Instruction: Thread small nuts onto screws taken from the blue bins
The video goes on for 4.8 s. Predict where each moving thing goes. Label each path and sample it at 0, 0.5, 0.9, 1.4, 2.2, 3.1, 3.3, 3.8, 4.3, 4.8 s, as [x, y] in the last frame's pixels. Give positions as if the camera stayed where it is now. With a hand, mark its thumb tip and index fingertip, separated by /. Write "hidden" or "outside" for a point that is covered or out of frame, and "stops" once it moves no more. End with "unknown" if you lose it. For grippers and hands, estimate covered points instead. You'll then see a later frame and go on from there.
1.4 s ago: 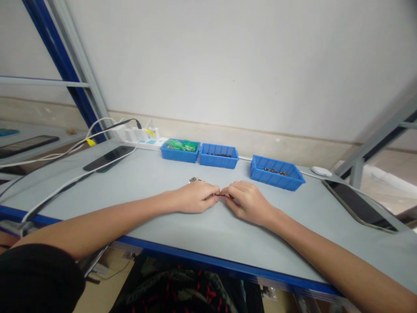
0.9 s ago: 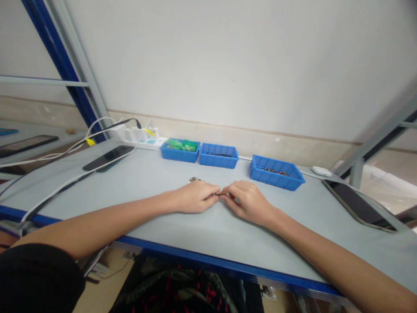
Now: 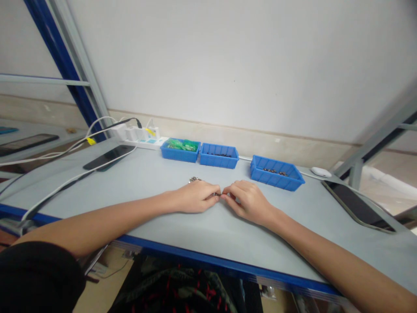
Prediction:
black screw: [220, 194] [220, 195] [221, 195] [221, 194] [221, 194] [221, 192] [222, 192] [241, 174] hidden hidden
left hand: [218, 198]/[217, 201] [218, 198]/[216, 202] [217, 198]/[214, 202] [218, 198]/[215, 202] [218, 197]/[216, 200] [219, 198]/[215, 200] [219, 197]/[214, 200] [217, 198]/[218, 201] [215, 199]/[218, 203] [195, 170]/[196, 166]
right hand: [224, 197]/[225, 197] [224, 196]/[226, 196] [225, 198]/[221, 196] [224, 197]/[223, 196] [226, 198]/[222, 195] [225, 193]/[224, 193] [226, 192]/[226, 193] [243, 174]/[241, 174] [237, 140]/[236, 141] [245, 188]/[249, 190]

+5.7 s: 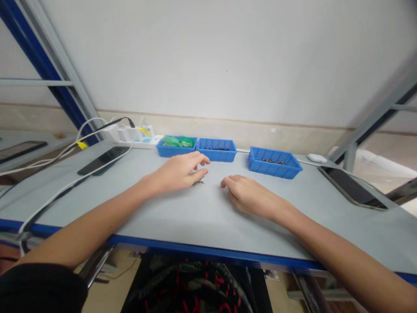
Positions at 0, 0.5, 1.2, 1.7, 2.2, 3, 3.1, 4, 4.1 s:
black screw: [229, 197] [223, 194] [219, 194] [220, 191] [220, 186] [219, 186] [219, 187] [219, 191] [219, 191]
left hand: [206, 172]/[208, 165] [215, 191]/[216, 192] [219, 198]/[216, 196] [215, 190]/[214, 193] [217, 189]/[218, 192] [215, 188]/[215, 192] [215, 189]/[215, 194] [215, 195]/[213, 203] [215, 194]/[213, 202]
right hand: [234, 190]/[224, 189] [229, 192]/[222, 190] [229, 193]/[226, 194] [223, 189]/[224, 191] [224, 188]/[224, 188] [223, 188]/[221, 187] [222, 190]/[221, 188] [224, 194]/[223, 195] [224, 194]/[223, 194]

